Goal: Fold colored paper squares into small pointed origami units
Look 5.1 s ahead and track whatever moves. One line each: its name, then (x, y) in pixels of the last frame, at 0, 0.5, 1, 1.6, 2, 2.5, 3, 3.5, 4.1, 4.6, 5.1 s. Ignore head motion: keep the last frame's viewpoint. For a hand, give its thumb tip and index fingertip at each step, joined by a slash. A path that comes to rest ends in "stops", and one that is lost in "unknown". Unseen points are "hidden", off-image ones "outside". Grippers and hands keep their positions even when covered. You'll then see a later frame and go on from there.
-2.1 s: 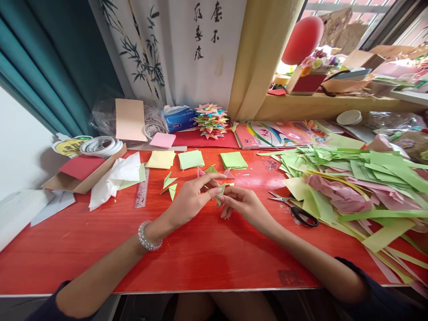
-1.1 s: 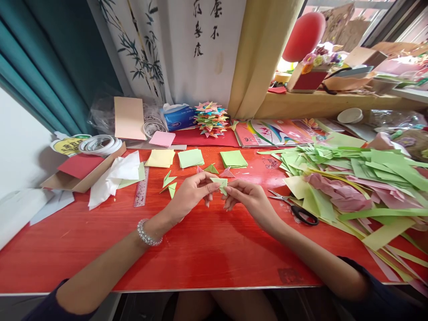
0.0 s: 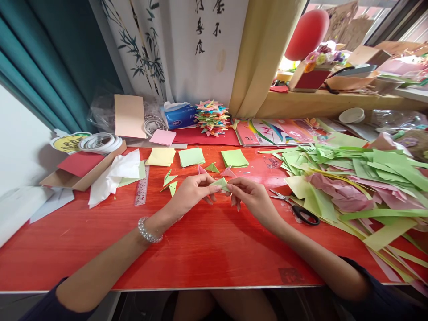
light green origami unit: (221, 185) (225, 182) (226, 186) (216, 182) (178, 151) (198, 168) (213, 178) (218, 183) (219, 185) stops
green origami unit: hidden hidden hidden hidden (207, 186) (206, 189) (225, 174) (241, 179) (242, 186) stops
left hand: (222, 187)/(221, 190) (221, 182)/(224, 182) (224, 187)/(226, 181) (218, 178)/(218, 180) (184, 153)/(185, 156) (203, 166)/(201, 169) (216, 181)/(214, 181) (216, 186)/(220, 181) stops
right hand: (230, 185)/(227, 190) (235, 182)/(228, 178) (233, 183)/(229, 173) (225, 182)/(223, 187) (209, 182)/(206, 183) (209, 193)/(203, 188) (227, 178)/(227, 174) (237, 185)/(231, 180) (240, 189)/(230, 183) (240, 189)/(228, 183) (244, 188)/(229, 185)

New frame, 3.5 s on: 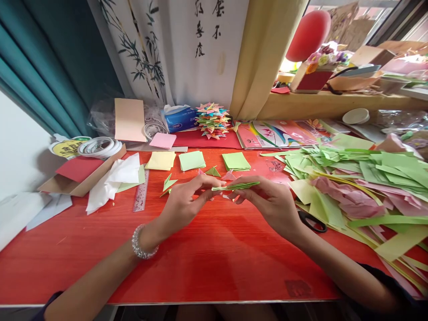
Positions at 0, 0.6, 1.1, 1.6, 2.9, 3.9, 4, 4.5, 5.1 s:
green origami unit: (243, 185) (244, 193) (244, 194) (244, 195) (244, 192) (244, 194) (244, 193) (244, 196) (242, 197)
right hand: (239, 192)/(233, 186) (242, 196)/(232, 190) (242, 196)/(230, 190) (246, 195)/(231, 191) (241, 195)/(234, 189) (241, 197)/(234, 193) (241, 197)/(234, 191) (240, 197)/(234, 192) (237, 200)/(232, 195)

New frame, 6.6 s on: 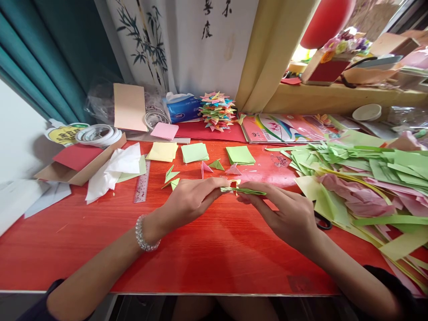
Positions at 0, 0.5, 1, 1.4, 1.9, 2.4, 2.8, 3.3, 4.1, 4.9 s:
left hand: (223, 190)/(230, 185) (228, 193)/(233, 184) (231, 192)/(239, 176) (233, 193)/(240, 174) (233, 192)/(241, 175) (234, 195)/(241, 173) (233, 195)/(241, 171) (228, 193)/(243, 180) (225, 197)/(240, 188) (226, 198)/(240, 189)
right hand: (246, 194)/(242, 189) (246, 195)/(240, 188) (248, 193)/(240, 186) (249, 194)/(241, 186) (250, 193)/(242, 187) (251, 193)/(242, 186) (251, 193)/(241, 187) (255, 195)/(240, 191) (247, 198)/(237, 192) (246, 200)/(236, 193)

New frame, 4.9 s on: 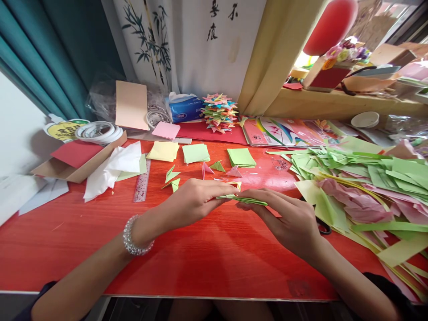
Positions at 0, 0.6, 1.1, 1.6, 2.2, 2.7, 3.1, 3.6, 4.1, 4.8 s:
light green origami unit: (227, 197) (225, 197) (225, 190) (225, 192) (227, 187) (224, 189) (224, 192) (222, 192) (220, 192) (220, 205)
green origami unit: (251, 202) (246, 203) (245, 186) (241, 189) (242, 187) (239, 188) (238, 190) (236, 189) (234, 189) (234, 205)
left hand: (228, 200)/(243, 192) (227, 200)/(244, 193) (231, 190)/(225, 198) (231, 189)/(227, 198) (228, 187)/(230, 192) (228, 188)/(227, 190) (229, 191)/(225, 196) (228, 190)/(224, 197) (227, 193)/(221, 199) (230, 205)/(221, 209)
right hand: (249, 203)/(238, 195) (252, 202)/(236, 196) (242, 191)/(234, 197) (239, 188)/(233, 200) (240, 188)/(230, 195) (236, 188)/(232, 198) (234, 192)/(231, 203) (235, 191)/(231, 203) (232, 191)/(229, 204) (218, 161)/(220, 164)

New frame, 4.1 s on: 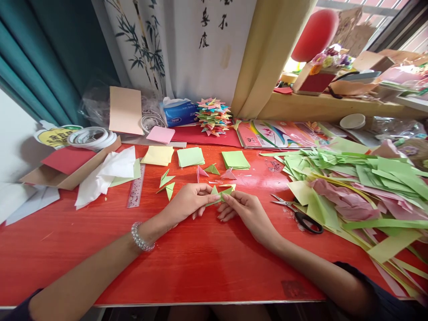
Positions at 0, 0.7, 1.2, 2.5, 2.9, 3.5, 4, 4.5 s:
light green origami unit: (214, 195) (214, 208) (215, 198) (210, 197) (211, 202) (213, 192) stops
green origami unit: (227, 192) (227, 208) (226, 200) (221, 189) (221, 189) (224, 192) (223, 197) (223, 196)
pink origami unit: (201, 172) (201, 172) (225, 169) (236, 188) (236, 191) (245, 188) (247, 188) (249, 199)
left hand: (220, 196)/(215, 202) (224, 208)/(215, 212) (223, 203)/(218, 205) (224, 193)/(224, 193) (222, 190)/(224, 194) (226, 196)/(226, 194) (227, 199)/(231, 194) (225, 199)/(230, 194)
right hand: (225, 194)/(223, 207) (212, 164)/(213, 168) (224, 167)/(222, 172) (234, 189)/(231, 188) (235, 192)/(226, 188) (240, 193)/(241, 168) (240, 195)/(233, 186) (245, 202)/(238, 198)

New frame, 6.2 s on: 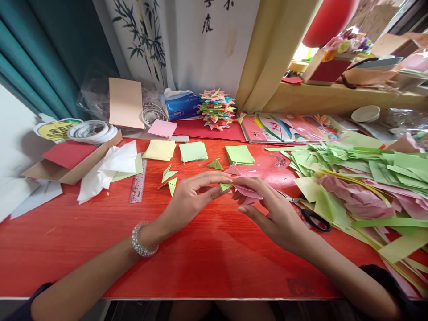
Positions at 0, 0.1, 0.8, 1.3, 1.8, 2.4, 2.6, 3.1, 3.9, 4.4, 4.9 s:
green origami unit: (226, 186) (226, 184) (229, 188) (233, 193) stops
pink origami unit: (247, 193) (248, 192) (249, 190) (261, 192) (259, 192) (257, 194) (257, 194) (256, 195) (256, 190) stops
left hand: (226, 188)/(235, 182) (226, 187)/(234, 181) (229, 193)/(227, 206) (233, 197)/(240, 193) (229, 196)/(239, 189) (229, 196)/(239, 190) (229, 195)/(239, 191) (229, 199)/(237, 191) (231, 198)/(235, 205) stops
right hand: (238, 206)/(232, 183) (239, 204)/(234, 178) (243, 188)/(240, 194) (251, 194)/(247, 194) (250, 196)/(244, 189) (250, 199)/(242, 191) (250, 199)/(242, 191) (249, 198)/(241, 191) (249, 193)/(240, 195) (249, 194)/(240, 196) (247, 195)/(242, 200)

